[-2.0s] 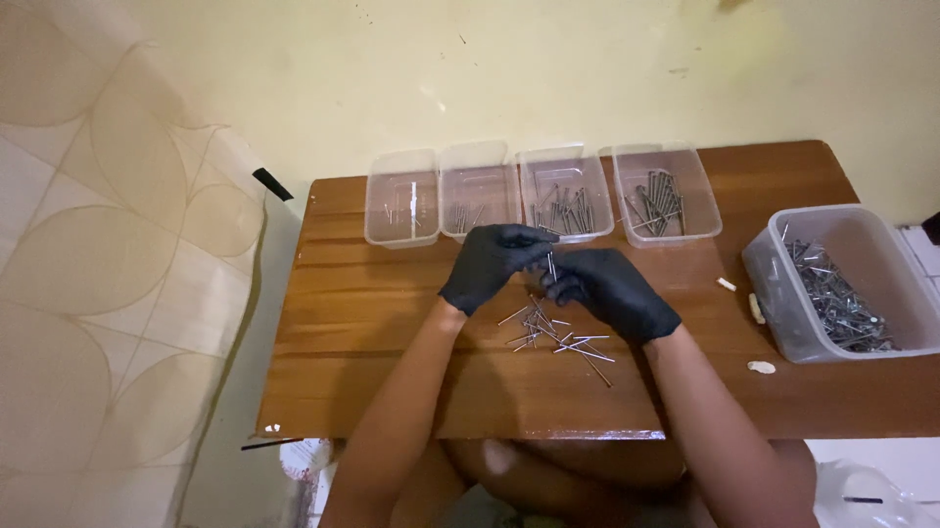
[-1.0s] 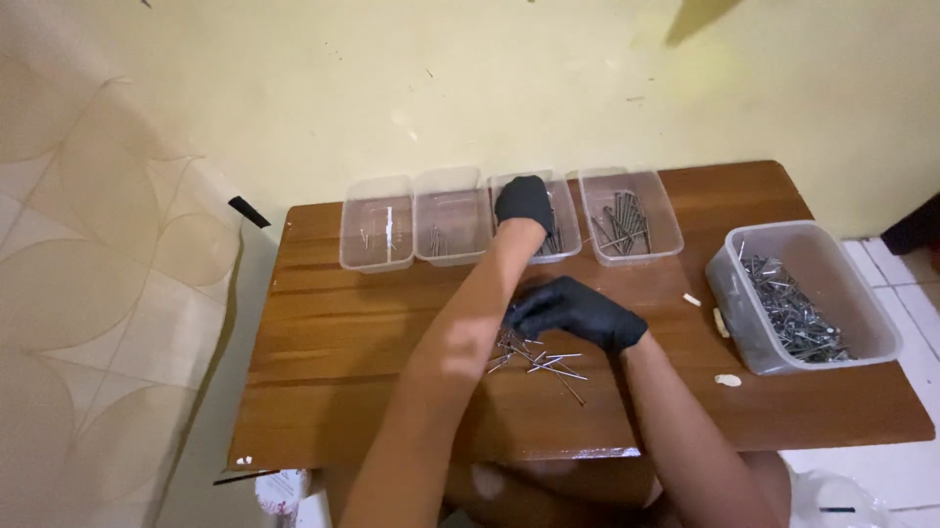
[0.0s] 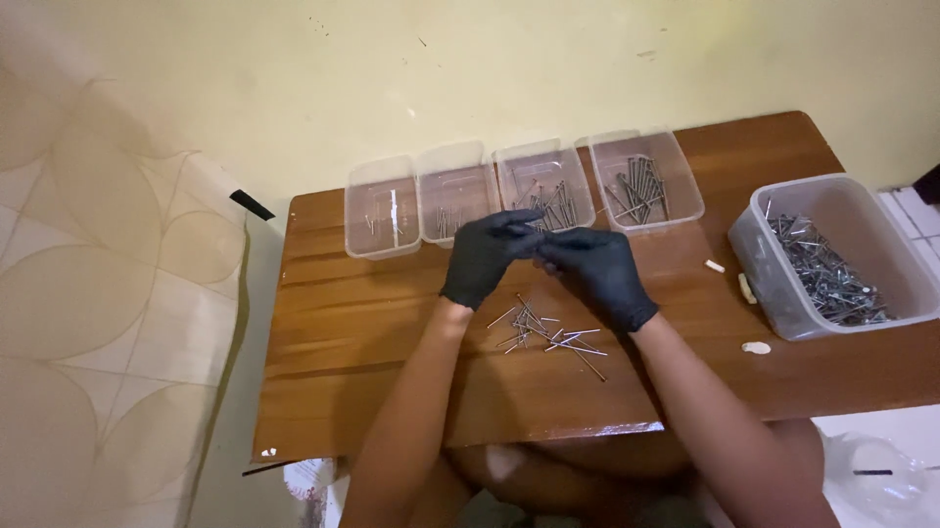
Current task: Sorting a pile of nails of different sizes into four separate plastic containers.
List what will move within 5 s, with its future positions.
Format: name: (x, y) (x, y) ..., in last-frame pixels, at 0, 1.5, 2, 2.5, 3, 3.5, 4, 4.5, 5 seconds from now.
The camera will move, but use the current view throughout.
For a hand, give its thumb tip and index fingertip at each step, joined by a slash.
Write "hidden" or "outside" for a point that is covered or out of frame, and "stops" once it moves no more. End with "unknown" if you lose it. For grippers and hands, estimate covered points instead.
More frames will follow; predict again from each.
small bunch of steel nails: (539, 249) (515, 251) (522, 246) (530, 241) (537, 236) (533, 249) stops
left hand: (544, 243)/(540, 214) (512, 237)/(510, 235) (553, 182)/(551, 187) (552, 188)/(549, 189) (522, 229)/(513, 212) (536, 250)/(531, 234) (542, 241)/(538, 226) (552, 297)/(553, 287) (587, 327)/(582, 323)
right hand: (546, 272)/(541, 247) (523, 285)/(516, 260) (518, 298)/(511, 291) (525, 297)/(516, 284) (556, 239)/(551, 226) (538, 260)/(536, 254) (551, 267)/(533, 252) (578, 198)/(573, 187) (593, 200)/(590, 194)

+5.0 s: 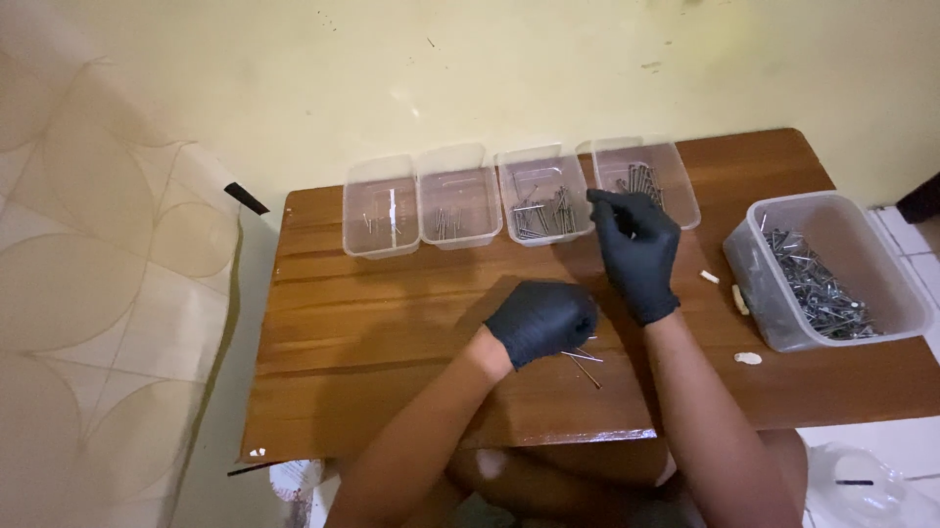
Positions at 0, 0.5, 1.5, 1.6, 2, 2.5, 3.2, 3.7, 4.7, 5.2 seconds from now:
small bunch of steel nails: (539, 247) (540, 246) (517, 285) (519, 279) (528, 263) (540, 243) (541, 258) (532, 287) (532, 263) (537, 260)
left hand: (587, 328)/(582, 325) (542, 241)/(536, 234) (529, 182)/(533, 175) (541, 169)/(546, 168) (551, 165)/(553, 170) (530, 238)/(527, 219) (539, 247)/(537, 232) (573, 163)/(573, 164) (517, 270)/(509, 226) (534, 290)/(526, 242)
right hand: (598, 201)/(596, 195) (545, 246)/(547, 227) (521, 294)/(520, 285) (520, 290)/(521, 279) (529, 295)/(523, 285) (547, 251)/(548, 221) (552, 255)/(549, 231) (539, 297)/(533, 280) (536, 266)/(530, 251) (539, 257)/(540, 248)

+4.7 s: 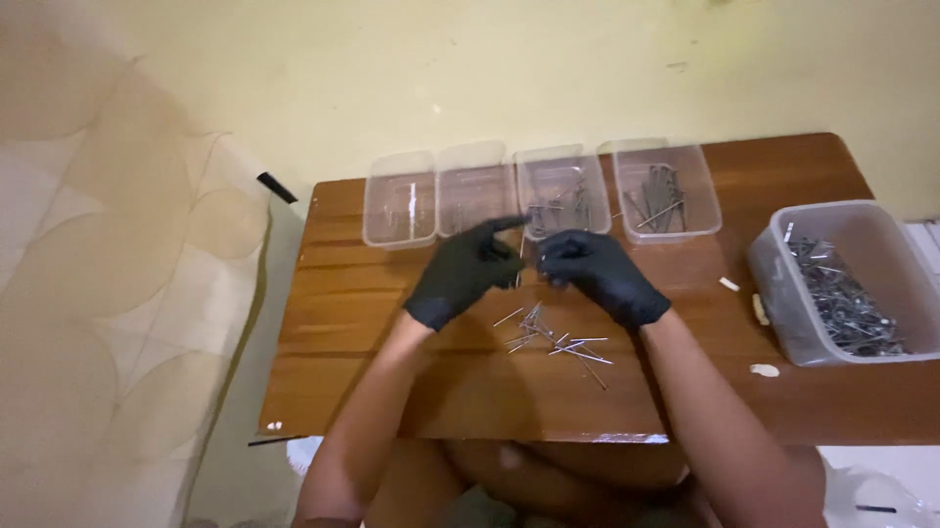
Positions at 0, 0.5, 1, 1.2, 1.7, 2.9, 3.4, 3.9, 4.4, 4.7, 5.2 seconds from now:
steel nail: (521, 261) (538, 271) (534, 268) hidden hidden hidden hidden hidden hidden hidden hidden
left hand: (525, 266)/(520, 223) (541, 287)/(536, 240) (548, 279)/(534, 246) (582, 209)/(582, 158) (568, 156)/(577, 135) (519, 245)/(514, 233) (533, 256)/(526, 235) (500, 231)/(492, 218) (413, 200)/(408, 193) (391, 177)/(389, 176) (422, 223)/(408, 210)
right hand: (546, 265)/(541, 249) (549, 256)/(551, 247) (550, 258)/(552, 249) (546, 269)/(548, 258) (545, 281)/(546, 266) (544, 263)/(541, 248) (546, 262)/(544, 245) (537, 282)/(533, 269) (536, 318)/(542, 311) (537, 308)/(543, 300) (531, 288)/(532, 281)

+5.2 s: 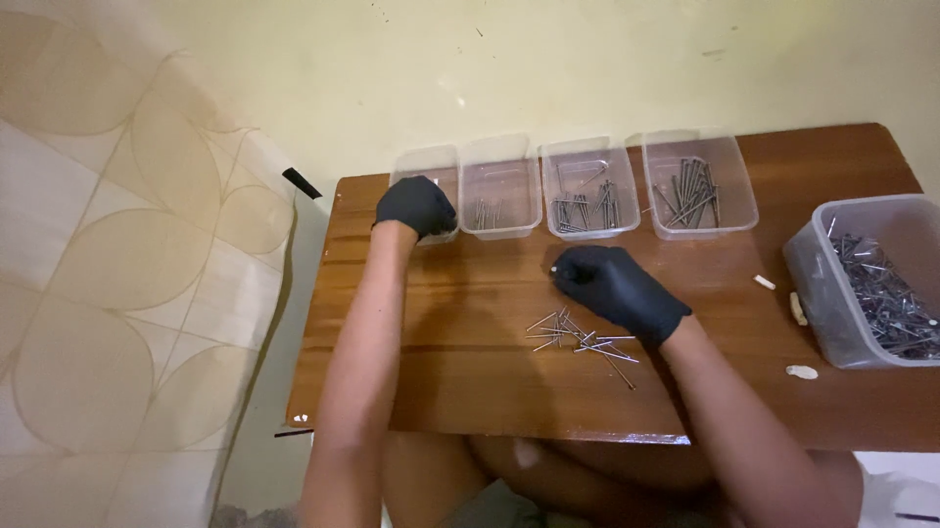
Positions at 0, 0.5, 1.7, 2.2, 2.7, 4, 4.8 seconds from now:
small bunch of steel nails: (555, 270) (560, 254) (559, 251) (567, 248) (560, 255) (568, 245) (556, 289)
left hand: (448, 221)/(434, 208) (458, 222)/(442, 211) (554, 249)/(549, 218) (470, 213)/(479, 206) (501, 196)/(501, 195) (562, 247)/(565, 217) (588, 183)/(587, 178)
right hand: (559, 288)/(560, 281) (564, 269)/(558, 254) (568, 260)/(567, 239) (568, 259)/(569, 228) (568, 270)/(561, 243) (577, 259)/(574, 228) (560, 302)/(555, 287)

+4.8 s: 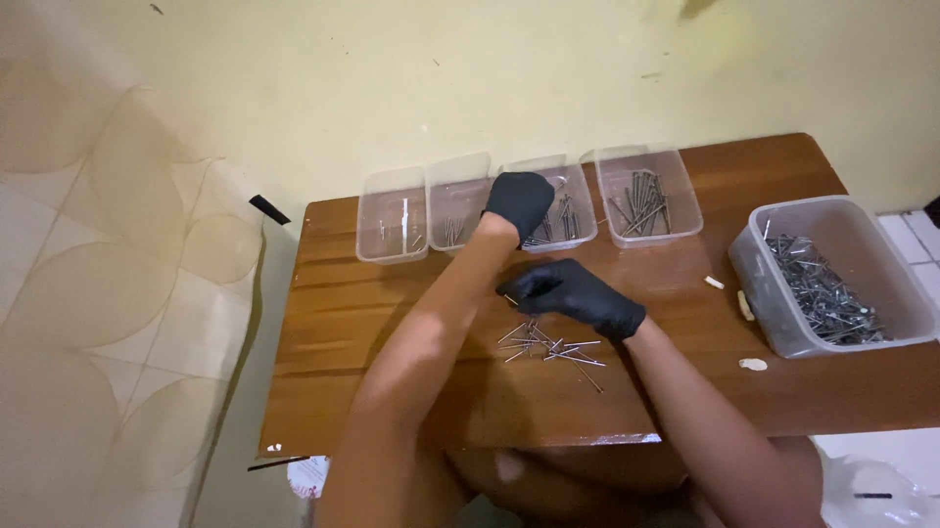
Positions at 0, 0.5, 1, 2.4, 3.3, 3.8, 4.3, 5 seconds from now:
small bunch of steel nails: (513, 299) (576, 245) (530, 256) hidden (528, 266) hidden hidden (536, 254)
left hand: (541, 196)/(540, 192) (511, 239)/(513, 221) (527, 249)/(522, 226) (518, 337)/(527, 321) (529, 270)/(524, 268) (547, 184)/(544, 190) (541, 195)/(545, 197) (533, 259)/(527, 234)
right hand: (517, 311)/(512, 297) (574, 246)/(573, 230) (532, 272)/(530, 241) (544, 265)/(538, 253) (534, 290)/(525, 262) (522, 304)/(520, 297) (521, 308)/(524, 294) (559, 280)/(539, 255)

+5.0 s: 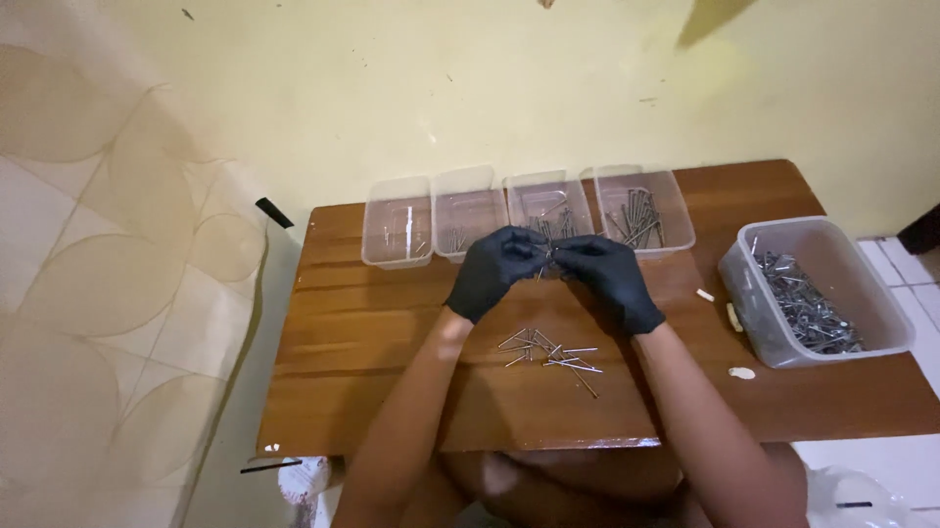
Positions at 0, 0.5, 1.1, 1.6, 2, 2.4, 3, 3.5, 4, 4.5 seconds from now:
small bunch of steel nails: (548, 255) (548, 262) (538, 299) (546, 293) (553, 288) (573, 264) (552, 265) (549, 271) (555, 278) hidden
long steel nail: hidden hidden hidden hidden hidden (531, 228) (547, 280) (549, 291) (531, 284) hidden
left hand: (546, 259)/(540, 236) (548, 261)/(543, 242) (566, 202)/(560, 203) (656, 217)/(654, 216) (601, 211)/(602, 177) (527, 225)/(522, 196) (553, 287)/(552, 247) (550, 292)/(554, 239) (532, 281)/(542, 233) (658, 199)/(640, 191)
right hand: (569, 281)/(551, 256) (559, 280)/(545, 257) (543, 301)/(538, 291) (559, 303)/(554, 292) (556, 289)/(554, 281) (580, 277)/(567, 264) (556, 264)/(557, 254) (555, 273)/(551, 263) (558, 270)/(555, 265) (544, 297)/(539, 287)

